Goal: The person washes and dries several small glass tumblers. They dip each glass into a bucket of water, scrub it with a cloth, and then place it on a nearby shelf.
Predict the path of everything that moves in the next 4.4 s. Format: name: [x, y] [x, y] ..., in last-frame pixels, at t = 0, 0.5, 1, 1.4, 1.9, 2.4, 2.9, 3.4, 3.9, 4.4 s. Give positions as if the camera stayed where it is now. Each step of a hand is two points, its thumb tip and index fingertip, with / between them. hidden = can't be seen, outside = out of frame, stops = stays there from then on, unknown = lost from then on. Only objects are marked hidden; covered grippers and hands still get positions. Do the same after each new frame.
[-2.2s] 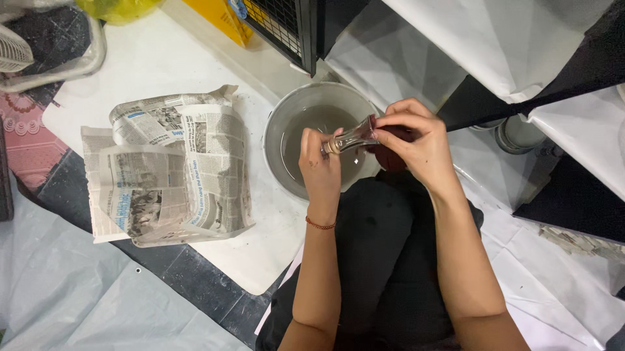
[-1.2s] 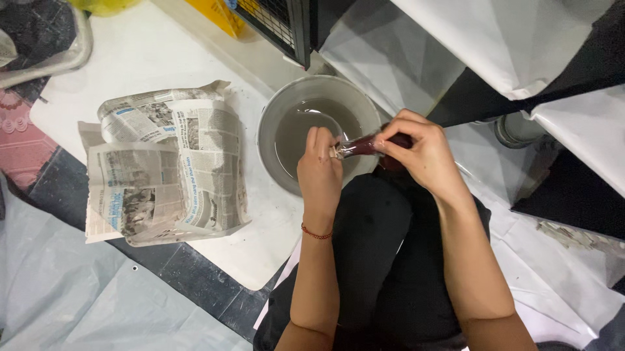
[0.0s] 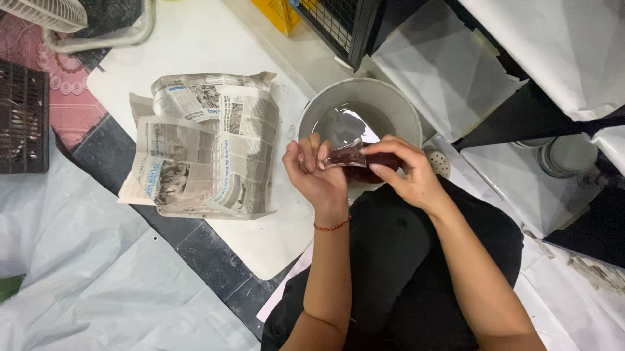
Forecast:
small footed clear glass: [342, 157] [339, 167] [348, 156] [361, 173] [352, 186] [344, 168] [357, 153] [360, 156] [344, 151] [357, 159]
maroon cloth: [373, 164] [373, 168] [387, 171] [380, 173] [363, 184] [357, 171] [391, 156] [402, 171] [414, 171] [395, 174]
left hand: [291, 142]/[300, 162] [295, 140]/[302, 159] [303, 137]/[323, 136] [333, 138]/[325, 162] [334, 141]/[321, 160] [313, 139]/[306, 160] [322, 127]/[338, 127] [325, 130]/[340, 152] [305, 135]/[323, 154] [324, 124]/[335, 150]
right hand: [373, 166]/[366, 153] [372, 189]/[354, 173] [375, 170]/[389, 150] [373, 180]/[368, 153] [364, 194]/[371, 176] [348, 178]/[356, 161] [374, 157]/[394, 142] [391, 163]/[398, 158] [422, 166]/[398, 144] [383, 183]/[373, 160]

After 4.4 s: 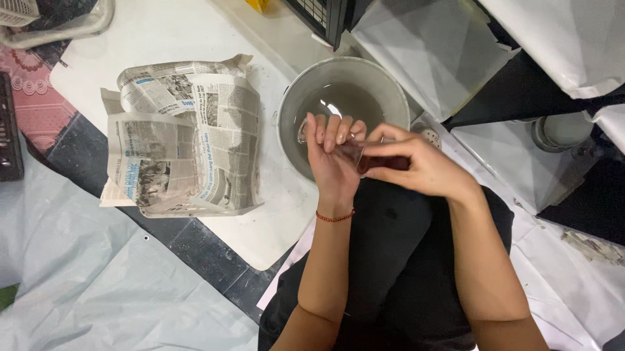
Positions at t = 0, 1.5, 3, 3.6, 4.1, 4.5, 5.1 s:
small footed clear glass: [342, 149] [335, 142] [330, 140] [321, 146] [343, 159] [332, 150] [351, 131]
maroon cloth: [383, 163] [387, 147] [355, 167] [334, 147] [375, 197] [422, 128] [386, 143]
left hand: [303, 115]/[318, 141] [292, 125]/[319, 143] [307, 126]/[321, 135] [303, 121]/[319, 129] [309, 134]/[312, 157] [302, 120]/[315, 136] [367, 115]/[381, 98]
right hand: [371, 173]/[359, 149] [364, 147]/[368, 133] [355, 142]/[347, 135] [348, 164]/[339, 143] [378, 150]/[375, 159] [436, 140]/[429, 94] [394, 160]/[402, 137]

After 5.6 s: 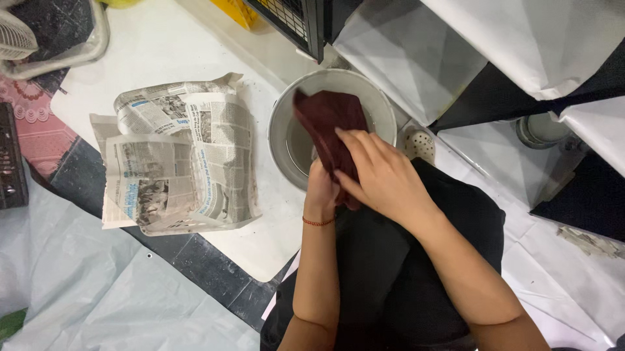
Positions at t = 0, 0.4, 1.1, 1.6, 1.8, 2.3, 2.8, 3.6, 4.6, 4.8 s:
small footed clear glass: [340, 142] [340, 145] [375, 135] [365, 143] [358, 141] [342, 144] [338, 143] [341, 125] [375, 53] outside
maroon cloth: [332, 129] [365, 130] [354, 142] [369, 131] [358, 115] [360, 155] [371, 174] [353, 131] [376, 113] [361, 129]
left hand: [326, 145]/[340, 132] [343, 157]/[345, 122] [341, 144]/[332, 123] [383, 143]/[364, 123] [372, 135]/[352, 121] [347, 132]/[343, 125] [337, 134]/[331, 126] [329, 122]/[339, 118] [368, 75]/[372, 59] outside
right hand: [337, 174]/[342, 128] [351, 168]/[358, 136] [367, 147]/[362, 143] [363, 150]/[372, 140] [366, 140]/[364, 119] [358, 170]/[367, 151] [367, 173]/[362, 162] [347, 146]/[347, 130] [393, 119]/[386, 100] [375, 117]/[371, 114]

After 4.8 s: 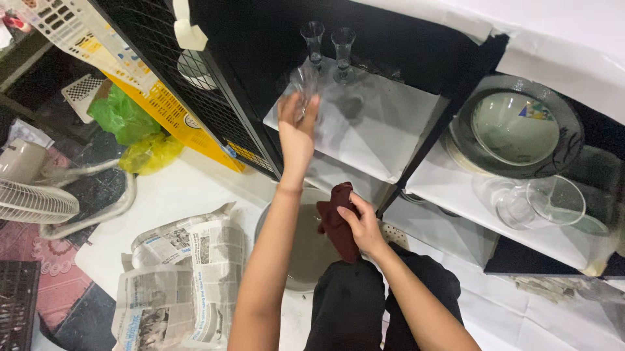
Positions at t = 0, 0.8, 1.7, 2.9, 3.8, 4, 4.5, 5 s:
small footed clear glass: [304, 90] [305, 61] [313, 58] hidden hidden hidden hidden hidden
maroon cloth: [338, 220] [346, 179] [406, 324] stops
small footed clear glass: hidden hidden hidden [469, 264] [315, 229] [322, 237] [327, 244] [316, 236]
left hand: [317, 101]/[310, 93] [318, 79]/[292, 55] [424, 278]/[421, 253] [455, 271]/[459, 254] [318, 249]/[317, 242] [322, 245]/[324, 234] [329, 243]/[328, 236] [324, 243]/[323, 238]
right hand: [339, 208]/[338, 207] [342, 182]/[352, 174] [497, 258]/[496, 255] [466, 273]/[470, 262] [335, 237]/[323, 233] [337, 242]/[320, 239] [328, 251]/[320, 243] [330, 242]/[325, 237]

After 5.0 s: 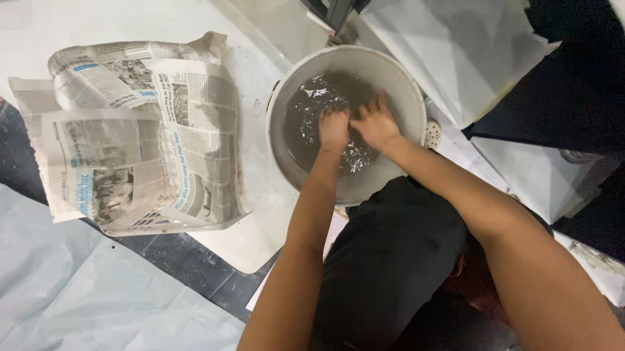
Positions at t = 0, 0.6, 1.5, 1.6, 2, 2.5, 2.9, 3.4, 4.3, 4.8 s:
maroon cloth: [473, 283] [473, 283] [473, 283] [473, 283] [473, 283] [473, 283] [473, 283] [489, 252] [369, 195] [366, 196]
small footed clear glass: [337, 112] [347, 119] [348, 120] [356, 121] [348, 142] [350, 122] [361, 142] [387, 187] hidden hidden
left hand: [344, 124]/[345, 117] [352, 126]/[350, 126] [363, 131]/[363, 129] [363, 126]/[368, 114] [345, 143]/[359, 129] [351, 101]/[359, 97] [365, 118]/[373, 110] [396, 167]/[411, 150] [380, 194]/[384, 171] [316, 202]/[327, 171]
right hand: [363, 131]/[356, 121] [355, 122]/[350, 112] [354, 116]/[349, 110] [354, 112]/[356, 102] [372, 99]/[363, 89] [395, 168]/[376, 151] [467, 228]/[452, 206] [518, 280]/[544, 276] [397, 221]/[423, 181] [376, 202]/[393, 192]

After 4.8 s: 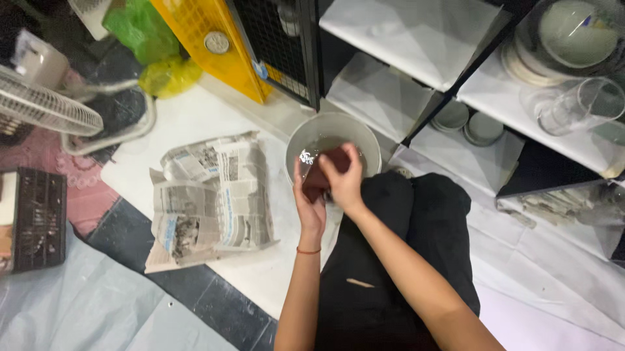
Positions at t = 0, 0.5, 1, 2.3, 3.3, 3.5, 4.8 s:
maroon cloth: [324, 171] [317, 188] [316, 214] [362, 175] [362, 196] [363, 197] [416, 181]
small footed clear glass: hidden hidden hidden [337, 174] [334, 201] [336, 201] [347, 200]
left hand: [296, 180]/[301, 163] [303, 180]/[321, 177] [323, 232]/[330, 220] [318, 175]/[331, 161] [337, 188]/[337, 190] [338, 180]/[340, 186] [317, 187]/[321, 196]
right hand: [320, 155]/[329, 151] [306, 186]/[311, 166] [318, 213]/[315, 196] [382, 180]/[395, 170] [380, 185]/[378, 178] [387, 192]/[385, 181] [453, 165]/[453, 153]

